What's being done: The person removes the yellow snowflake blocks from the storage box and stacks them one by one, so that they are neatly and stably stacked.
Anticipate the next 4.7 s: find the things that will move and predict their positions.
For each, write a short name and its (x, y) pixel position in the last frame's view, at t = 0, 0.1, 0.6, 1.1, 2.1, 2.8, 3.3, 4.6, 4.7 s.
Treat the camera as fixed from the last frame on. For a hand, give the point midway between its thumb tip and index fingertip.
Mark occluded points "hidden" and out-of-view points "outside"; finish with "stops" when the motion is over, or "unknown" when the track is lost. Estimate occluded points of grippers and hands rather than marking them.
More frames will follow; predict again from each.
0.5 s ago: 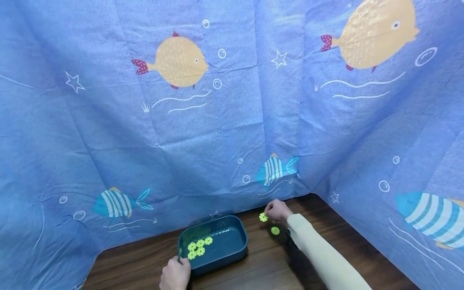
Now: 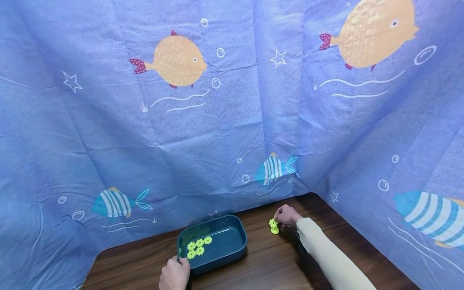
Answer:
right hand: (278, 223) (278, 225) (279, 227) (279, 228) (277, 229) (277, 229) (265, 219) (208, 247) (210, 250)

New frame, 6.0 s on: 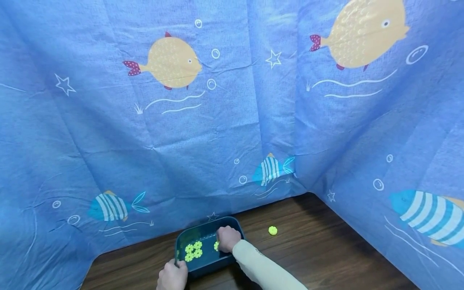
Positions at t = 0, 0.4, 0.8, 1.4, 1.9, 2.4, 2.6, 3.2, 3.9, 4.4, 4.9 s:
yellow snowflake block: (217, 246) (219, 230) (237, 219) (270, 225) (273, 228) stops
right hand: (218, 247) (221, 231) (239, 218) (275, 225) (278, 228) (276, 227) (276, 227) (276, 230) (275, 230) (275, 230) (255, 220)

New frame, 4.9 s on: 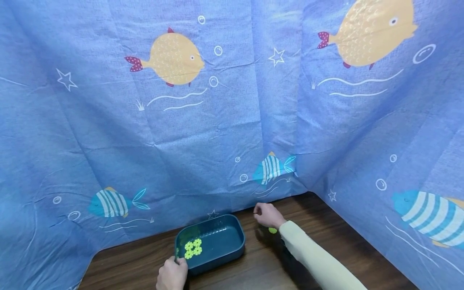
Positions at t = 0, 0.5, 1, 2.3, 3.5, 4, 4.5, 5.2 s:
yellow snowflake block: (197, 251) (197, 251) (197, 251) (216, 242) (269, 220) (274, 226) stops
right hand: (255, 218) (210, 241) unknown

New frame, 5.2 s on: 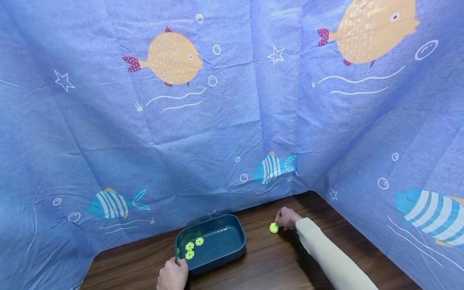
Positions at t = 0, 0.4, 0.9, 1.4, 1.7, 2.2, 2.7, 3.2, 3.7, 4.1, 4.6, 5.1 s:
yellow snowflake block: (199, 241) (199, 241) (199, 241) (199, 241) (199, 241) (199, 241) (204, 241) (211, 242) (219, 243) (217, 249) (235, 218) (268, 218)
right hand: (280, 227) (279, 227) (278, 228) (270, 220) (241, 218) (205, 244) (207, 251) (218, 243) (221, 245) (220, 246) (237, 220) (272, 217)

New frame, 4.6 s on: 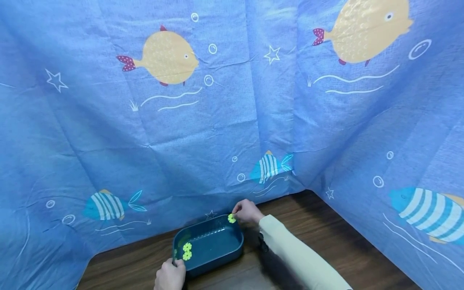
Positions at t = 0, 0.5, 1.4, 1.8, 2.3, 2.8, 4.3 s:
yellow snowflake block: (232, 218) (266, 217) (271, 225) stops
right hand: (234, 220) (269, 216) (277, 225) (276, 225) (276, 225) (275, 226) (196, 248)

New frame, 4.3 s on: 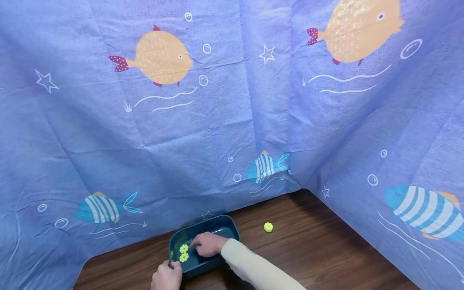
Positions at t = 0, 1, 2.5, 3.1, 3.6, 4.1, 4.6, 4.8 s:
yellow snowflake block: (183, 257) (210, 242) (216, 238) (253, 212) (268, 221) (268, 224) stops
right hand: (193, 250) (213, 251) (216, 239) (253, 211) (270, 220) stops

